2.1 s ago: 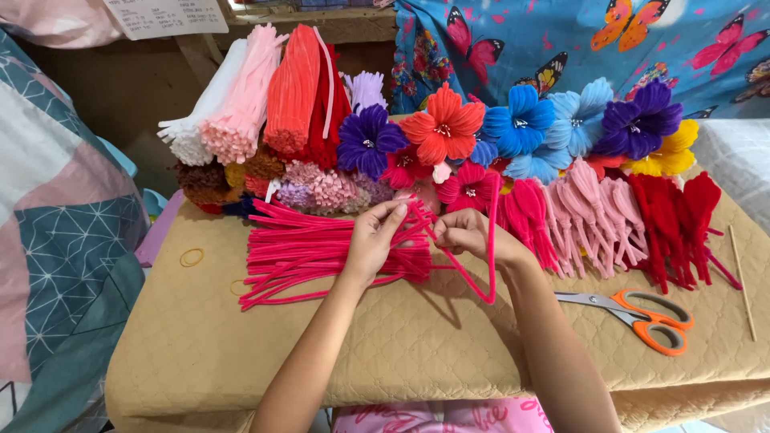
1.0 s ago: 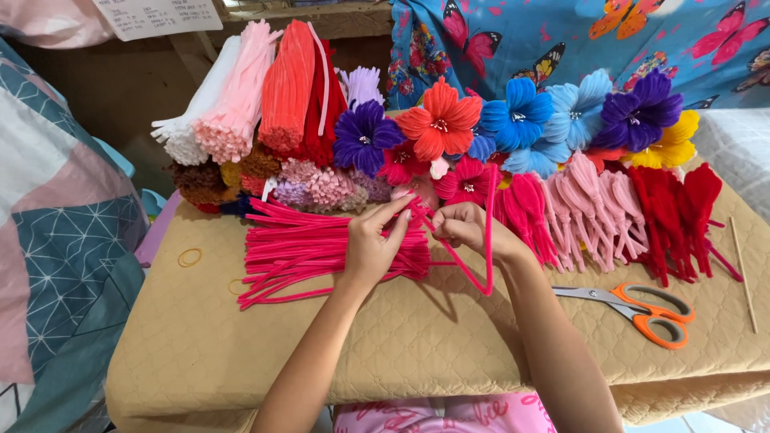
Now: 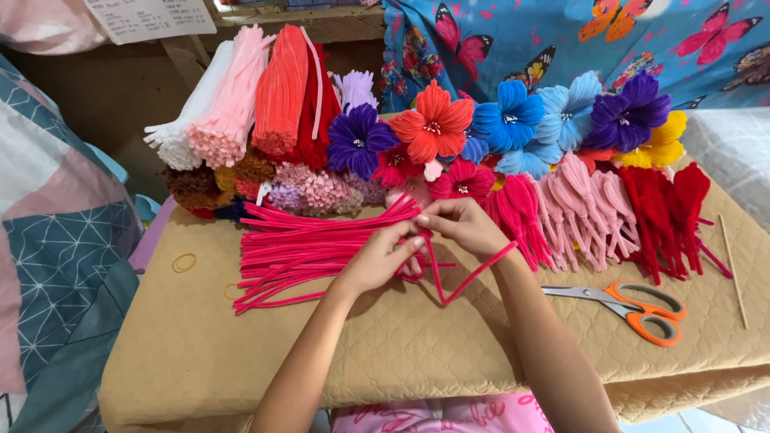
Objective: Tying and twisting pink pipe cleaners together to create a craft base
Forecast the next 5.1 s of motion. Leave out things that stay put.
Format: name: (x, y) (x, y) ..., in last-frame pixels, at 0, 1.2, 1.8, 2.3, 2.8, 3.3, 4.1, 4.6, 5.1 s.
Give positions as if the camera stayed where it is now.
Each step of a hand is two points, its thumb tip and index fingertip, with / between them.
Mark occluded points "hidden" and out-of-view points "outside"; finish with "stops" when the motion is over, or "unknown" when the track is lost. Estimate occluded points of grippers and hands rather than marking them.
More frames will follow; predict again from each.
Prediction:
pink pipe cleaner petal piece: (443, 274) (382, 195) (388, 199) (408, 206) (403, 236) (400, 242) (403, 235) (400, 236) (416, 211)
left hand: (421, 240)/(429, 239) (388, 202)/(393, 193) (394, 202)/(390, 192) (395, 221)/(396, 211) (391, 242)/(397, 239) (388, 241)/(391, 256) (392, 247)/(395, 247) (398, 243)/(395, 242) (394, 231)/(391, 233)
right hand: (413, 220)/(411, 219) (405, 223)/(404, 232) (399, 233)/(393, 225) (411, 228)/(408, 219) (410, 244)/(399, 227) (400, 249)/(393, 233) (402, 240)/(398, 239) (406, 236)/(402, 235) (414, 211)/(418, 219)

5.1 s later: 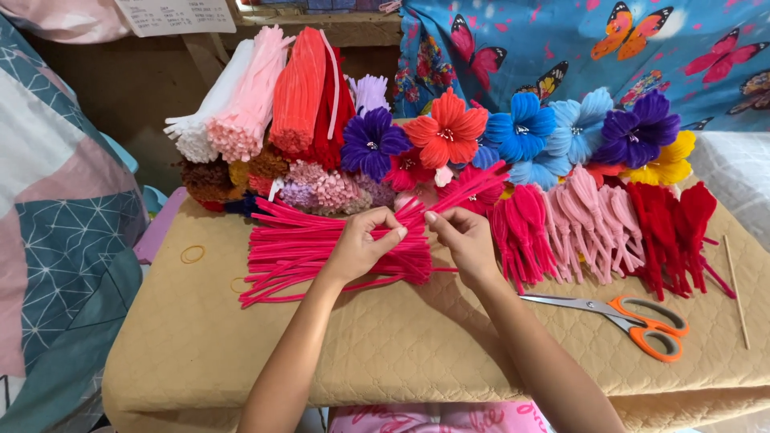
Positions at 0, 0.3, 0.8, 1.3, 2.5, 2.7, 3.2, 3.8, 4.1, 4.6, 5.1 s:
pink pipe cleaner petal piece: (427, 214) (417, 242) (425, 230) (430, 238) (382, 201) (385, 204) (378, 203) (380, 206) (380, 206) (399, 227) (426, 222)
left hand: (404, 232)/(401, 234) (399, 237)/(398, 240) (409, 250)/(405, 249) (419, 240)/(414, 242) (391, 204)/(390, 206) (391, 205)/(385, 209) (386, 200)/(382, 207) (389, 201)/(381, 209) (389, 202)/(379, 211) (415, 249)/(381, 189) (407, 220)/(368, 180)
right hand: (425, 214)/(428, 222) (424, 240)/(412, 240) (417, 243)/(422, 247) (425, 245)/(424, 233) (418, 226)/(417, 224) (425, 227)/(428, 230) (412, 235)/(413, 231) (415, 231)/(417, 232) (389, 252)/(389, 255) (425, 235)/(428, 216) (434, 233)/(435, 232)

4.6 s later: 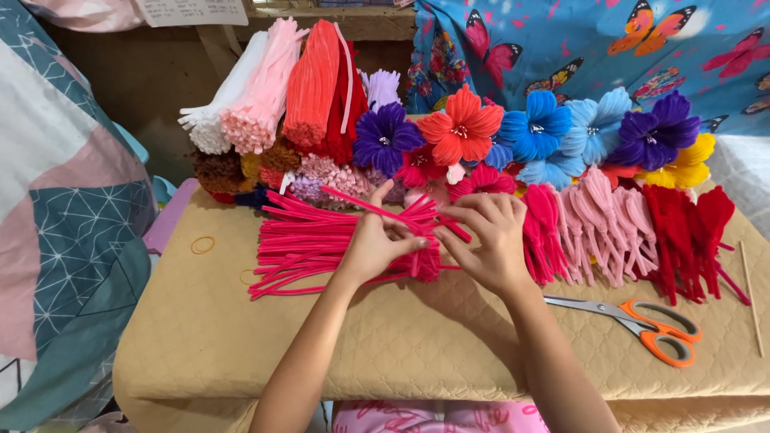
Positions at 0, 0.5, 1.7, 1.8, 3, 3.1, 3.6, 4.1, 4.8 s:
pink pipe cleaner petal piece: (411, 224) (439, 220) (427, 247) (424, 244) (439, 298) (439, 298) (438, 269) (428, 255) (416, 243)
left hand: (427, 246)/(393, 185) (420, 217)/(383, 175) (441, 261)/(434, 297) (441, 251)/(452, 280) (450, 310)/(469, 336) (453, 311)/(473, 333) (465, 285)/(480, 314) (456, 263)/(464, 269) (424, 221)/(434, 185)
right hand: (438, 233)/(442, 214) (447, 231)/(448, 230) (446, 234)/(441, 231) (455, 231)/(442, 224) (460, 280)/(444, 274) (460, 280)/(446, 275) (448, 251)/(440, 233) (440, 255)/(436, 241) (425, 237)/(428, 228)

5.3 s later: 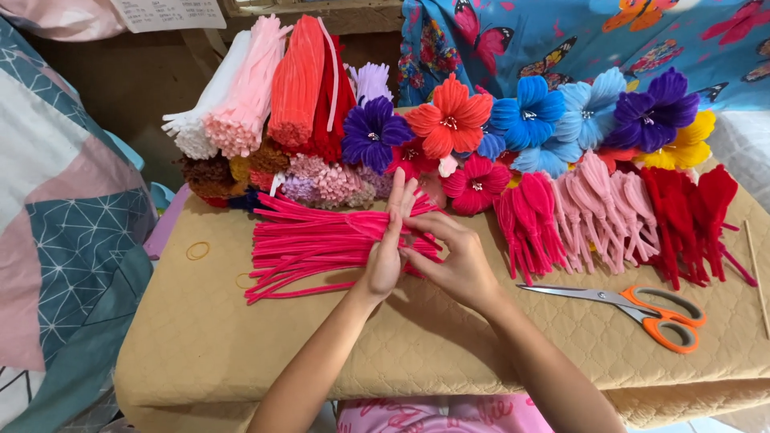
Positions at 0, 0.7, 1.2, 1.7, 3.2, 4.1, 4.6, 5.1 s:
pink pipe cleaner petal piece: (383, 229) (381, 230) (381, 231) (400, 237) (448, 289) (418, 259) (417, 262) (439, 286)
left hand: (395, 206)/(398, 170) (398, 210)/(402, 170) (397, 213)/(399, 170) (364, 210)/(427, 204) (435, 301)/(428, 305) (403, 250)/(393, 255) (407, 254)/(400, 259) (431, 293)/(425, 294)
right hand: (403, 250)/(400, 217) (407, 237)/(409, 223) (410, 234)/(409, 228) (430, 233)/(428, 231) (481, 280)/(481, 285) (438, 276)/(430, 275) stops

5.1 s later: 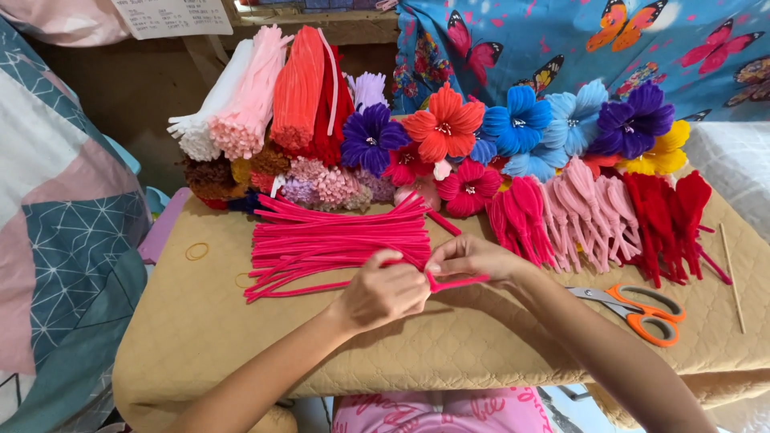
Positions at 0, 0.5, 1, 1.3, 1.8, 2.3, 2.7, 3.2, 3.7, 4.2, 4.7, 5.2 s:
pink pipe cleaner petal piece: (436, 284) (432, 270) (422, 257) (420, 273) (422, 266) (412, 274) (411, 277) (429, 210) (435, 218) (427, 228) (484, 224) (486, 258)
left hand: (428, 291)/(422, 292) (428, 276)/(419, 281) (418, 261)/(421, 266) (420, 272)/(424, 272) (415, 262)/(406, 269) (412, 268)/(416, 272) (410, 278)/(411, 283) (426, 205)/(414, 178) (450, 218)/(441, 233) (439, 218)/(432, 226) (380, 189)/(383, 182) (376, 190)/(379, 182)
right hand: (431, 272)/(428, 274) (440, 266)/(440, 265) (432, 264)/(434, 263) (430, 260)/(434, 256) (426, 259)/(422, 257) (426, 266)/(423, 257) (424, 273)/(425, 273) (438, 231)/(436, 234) (440, 234)/(433, 239) (428, 249)/(426, 255) (485, 239)/(491, 242) (459, 221)/(460, 215)

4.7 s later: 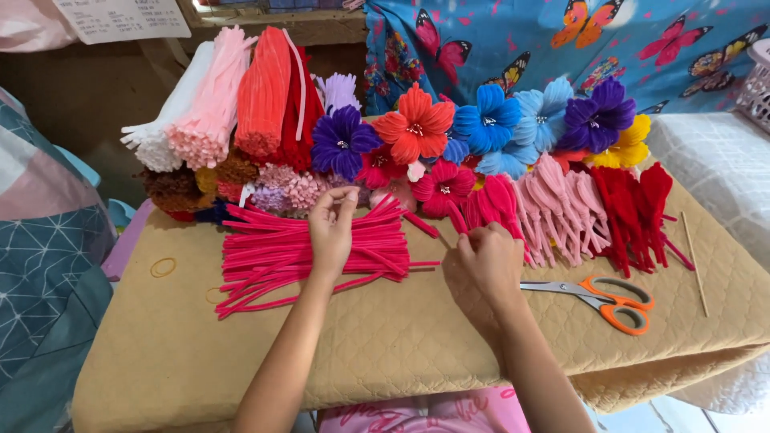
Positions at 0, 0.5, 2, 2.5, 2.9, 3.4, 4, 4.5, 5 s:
pink pipe cleaner petal piece: (461, 224) (458, 259) (444, 255) (444, 255) (444, 255) (444, 255) (444, 255) (444, 255) hidden
short folded pink pipe cleaner: (420, 224) (420, 224) (381, 220) (378, 212) (300, 199) (349, 211) (305, 212) (312, 211) (371, 220)
long pink pipe cleaner: hidden hidden hidden hidden (367, 218) (331, 180) (322, 192) (386, 182) (413, 249)
left hand: (353, 194)/(356, 187) (350, 195)/(352, 186) (394, 209)/(389, 200) (376, 212)/(382, 197) (326, 188)/(334, 202) (370, 202)/(383, 191) (302, 185)/(313, 173) (312, 186)/(322, 172) (393, 211)/(395, 212)
right hand: (462, 239)/(468, 241) (435, 222)/(437, 215) (400, 238)/(397, 234) (396, 216)/(392, 196) (383, 226)/(382, 222) (393, 215)/(390, 215) (413, 219)/(410, 213) (471, 174)/(475, 185) (402, 211)/(406, 198)

